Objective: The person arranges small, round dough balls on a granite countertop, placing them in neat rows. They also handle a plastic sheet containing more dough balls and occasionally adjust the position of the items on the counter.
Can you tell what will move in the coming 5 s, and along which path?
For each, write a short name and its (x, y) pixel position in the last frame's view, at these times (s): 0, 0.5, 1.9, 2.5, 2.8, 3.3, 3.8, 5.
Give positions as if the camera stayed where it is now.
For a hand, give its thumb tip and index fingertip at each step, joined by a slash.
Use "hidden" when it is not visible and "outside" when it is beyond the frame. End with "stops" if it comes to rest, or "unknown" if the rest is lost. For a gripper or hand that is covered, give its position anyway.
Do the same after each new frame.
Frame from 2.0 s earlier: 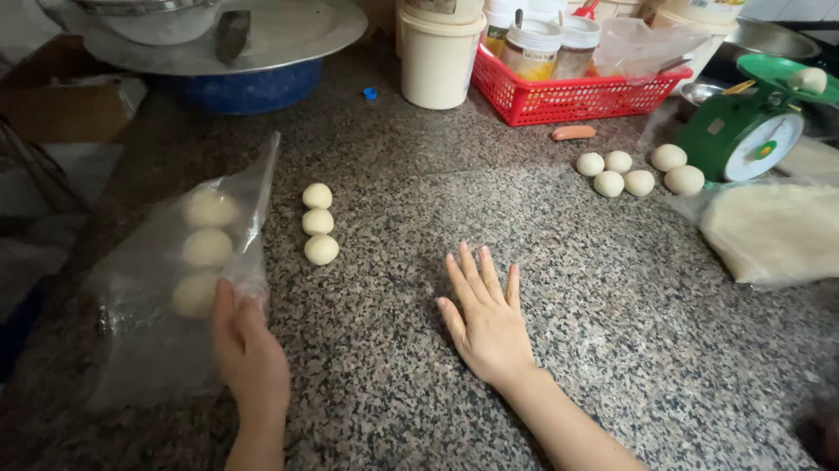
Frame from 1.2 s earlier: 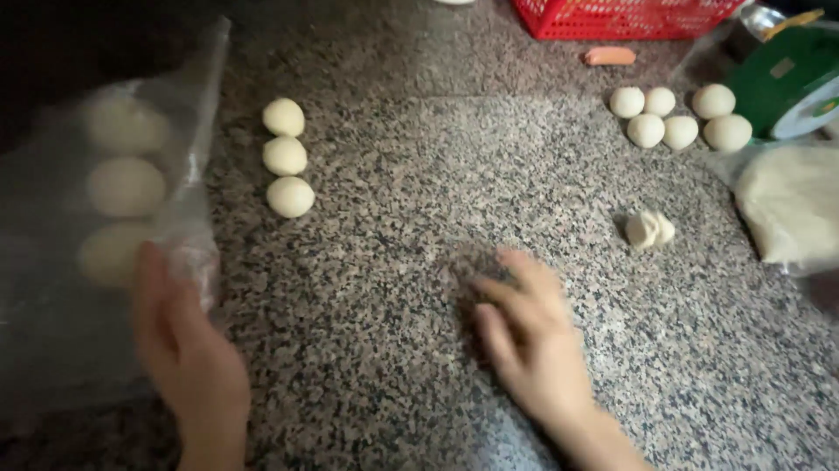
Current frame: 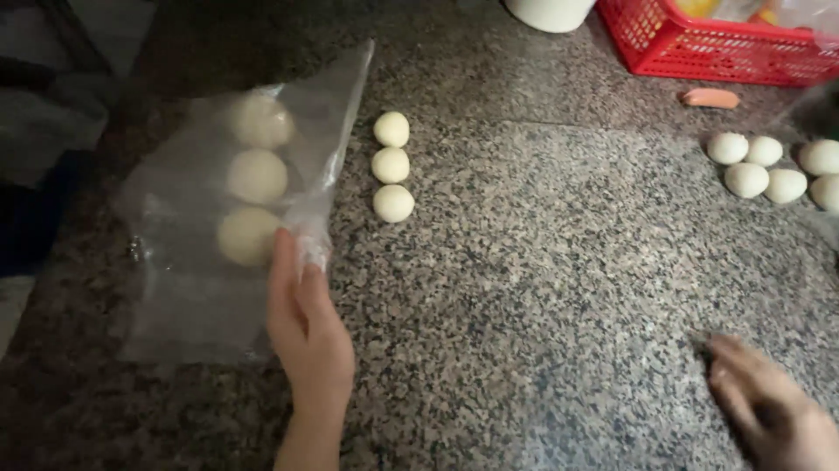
small dough ball: hidden (716, 338) (695, 315) (676, 298) (666, 289) (613, 269) (471, 289) (385, 248)
left hand: (306, 268)/(279, 234) (311, 269)/(285, 232) (323, 259)/(288, 228) (305, 265)/(284, 230) (308, 264)/(285, 230) (306, 268)/(282, 231) stops
right hand: (715, 382)/(707, 343) (697, 341)/(696, 303) (671, 316)/(672, 290) (604, 258)/(608, 230) (638, 276)/(637, 257) (590, 261)/(602, 227) (468, 327)/(510, 247) (733, 259)/(752, 242)

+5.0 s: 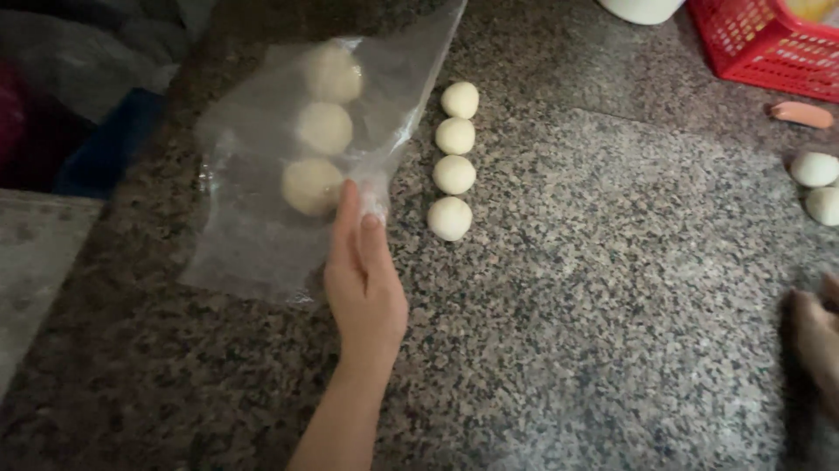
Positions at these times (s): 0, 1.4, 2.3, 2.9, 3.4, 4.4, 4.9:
small dough ball: hidden hidden hidden (638, 309) (576, 266) (488, 107) (488, 107)
left hand: (371, 224)/(348, 189) (362, 218)/(343, 182) (360, 219)/(340, 185) (362, 222)/(343, 189) (361, 219)/(341, 184) (360, 216)/(340, 184) (348, 220)/(330, 186)
right hand: (800, 289)/(823, 275) (694, 259)/(702, 235) (636, 252)/(621, 229) (618, 317)/(623, 284) (568, 302)/(620, 238) (794, 363)/(788, 369) (657, 436)/(683, 376)

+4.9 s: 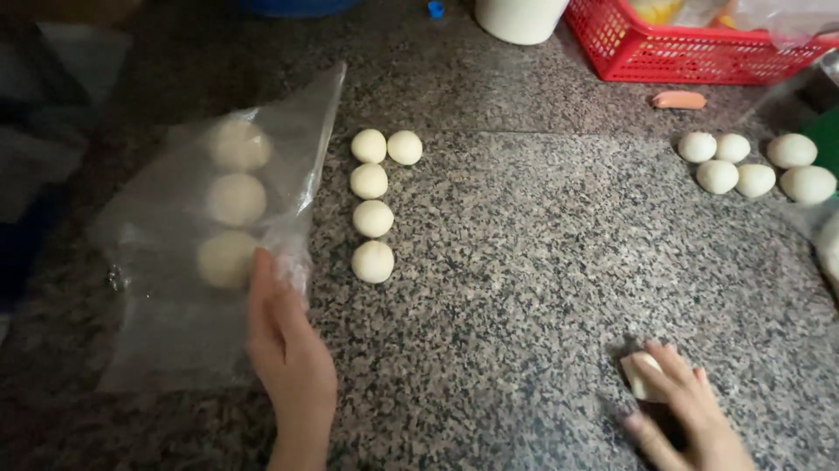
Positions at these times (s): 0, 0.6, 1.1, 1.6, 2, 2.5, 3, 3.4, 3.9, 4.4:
clear plastic sheet: (220, 242) (220, 243) (213, 238) (212, 238) (209, 239) (203, 242) (202, 244) (201, 240) (202, 239) (210, 242)
small dough ball: (642, 374) (673, 341) (634, 315) (598, 291) (572, 273) (546, 301) (550, 319) (522, 316) (513, 312) (410, 186)
right hand: (629, 424)/(639, 360) (646, 333)/(643, 288) (587, 265)/(595, 235) (548, 296)/(537, 270) (550, 266)/(551, 239) (530, 302)/(527, 277) (543, 334)/(540, 308) (510, 332)/(508, 300) (510, 339)/(529, 291) (408, 206)/(422, 162)

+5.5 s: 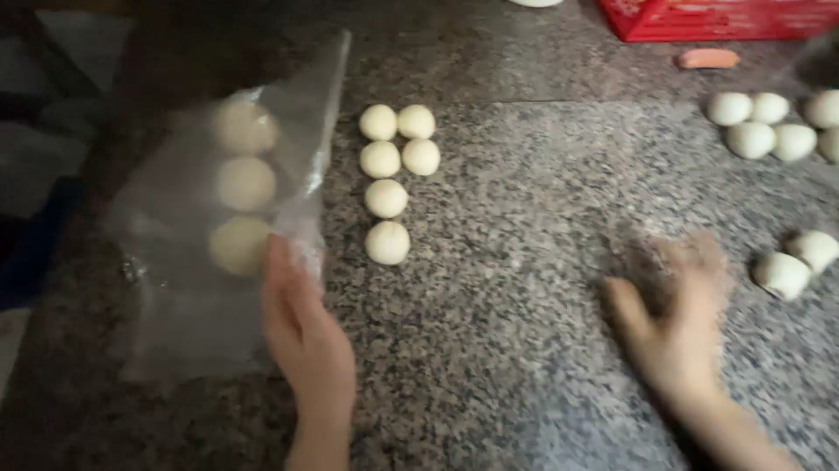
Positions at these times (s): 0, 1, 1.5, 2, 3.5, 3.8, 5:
clear plastic sheet: (228, 222) (242, 234) (242, 222) stops
small dough ball: (781, 275) hidden hidden (751, 366) (679, 288) (653, 331) (621, 276)
left hand: (294, 273)/(276, 243) (366, 305)/(325, 266) (367, 305)/(308, 262) (368, 332)/(314, 288) (371, 325)/(327, 297) (371, 327)/(322, 290) (376, 323)/(322, 281)
right hand: (615, 288)/(655, 244) (713, 342)/(710, 303) (717, 294)/(721, 262) (703, 349)/(700, 313) (635, 293)/(632, 260) (612, 357)/(602, 333) (588, 284)/(586, 259)

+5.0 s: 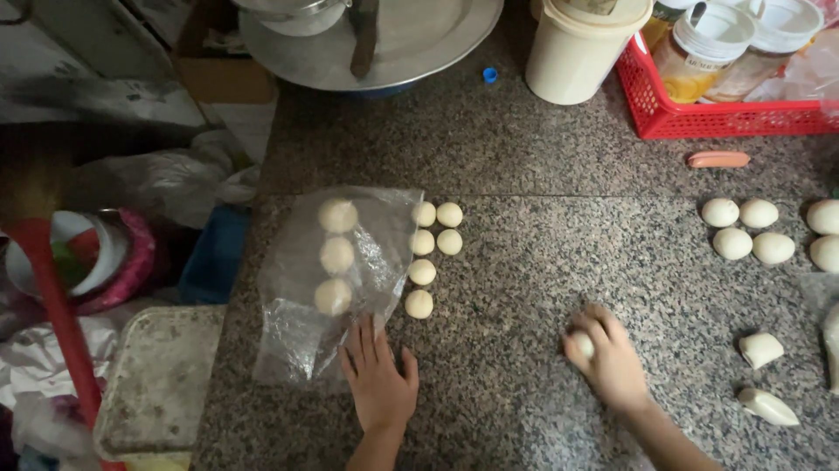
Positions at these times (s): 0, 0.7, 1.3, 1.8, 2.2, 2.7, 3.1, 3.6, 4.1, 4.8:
small dough ball: (581, 344) (537, 329) (458, 276) stops
small dough ball: (768, 407) (768, 407) (768, 407) (768, 407) (768, 407) (750, 389) (641, 447) hidden hidden (630, 470)
left hand: (407, 349)/(375, 317) (403, 354)/(372, 320) (406, 357)/(375, 325) (406, 353)/(376, 322) (403, 367)/(378, 327) (396, 348)/(374, 322) (397, 348)/(374, 320) (394, 344)/(371, 319) (397, 346)/(375, 322) (407, 345)/(381, 319)
right hand: (565, 341)/(569, 321) (521, 324)/(531, 294) (449, 290)/(468, 257) (445, 289)/(460, 259) (454, 312)/(491, 273) (750, 390)/(755, 374) (621, 467)/(646, 434) outside/(576, 450) (573, 446)/(563, 424) (610, 463)/(616, 440)

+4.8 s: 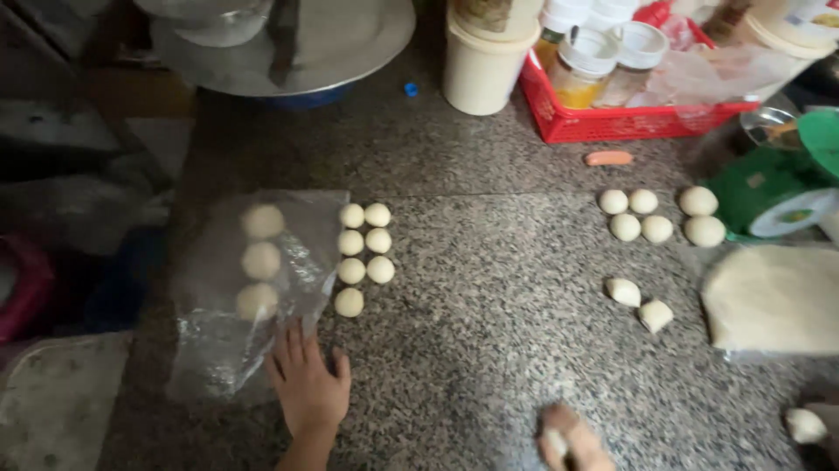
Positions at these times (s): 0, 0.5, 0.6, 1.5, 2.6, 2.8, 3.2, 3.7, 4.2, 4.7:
small dough ball: (556, 444) (538, 402) (552, 355) (543, 359) (445, 331) (380, 302) stops
cut dough piece: hidden hidden hidden hidden hidden hidden (632, 365) (642, 385) hidden hidden
right hand: (539, 441)/(542, 416) (539, 406)/(531, 406) (537, 350)/(543, 333) (528, 358)/(530, 331) (434, 355)/(458, 322) (375, 320)/(391, 289) (521, 333)/(536, 317) (646, 391)/(628, 377) (540, 372)/(534, 356) (531, 348)/(518, 336)

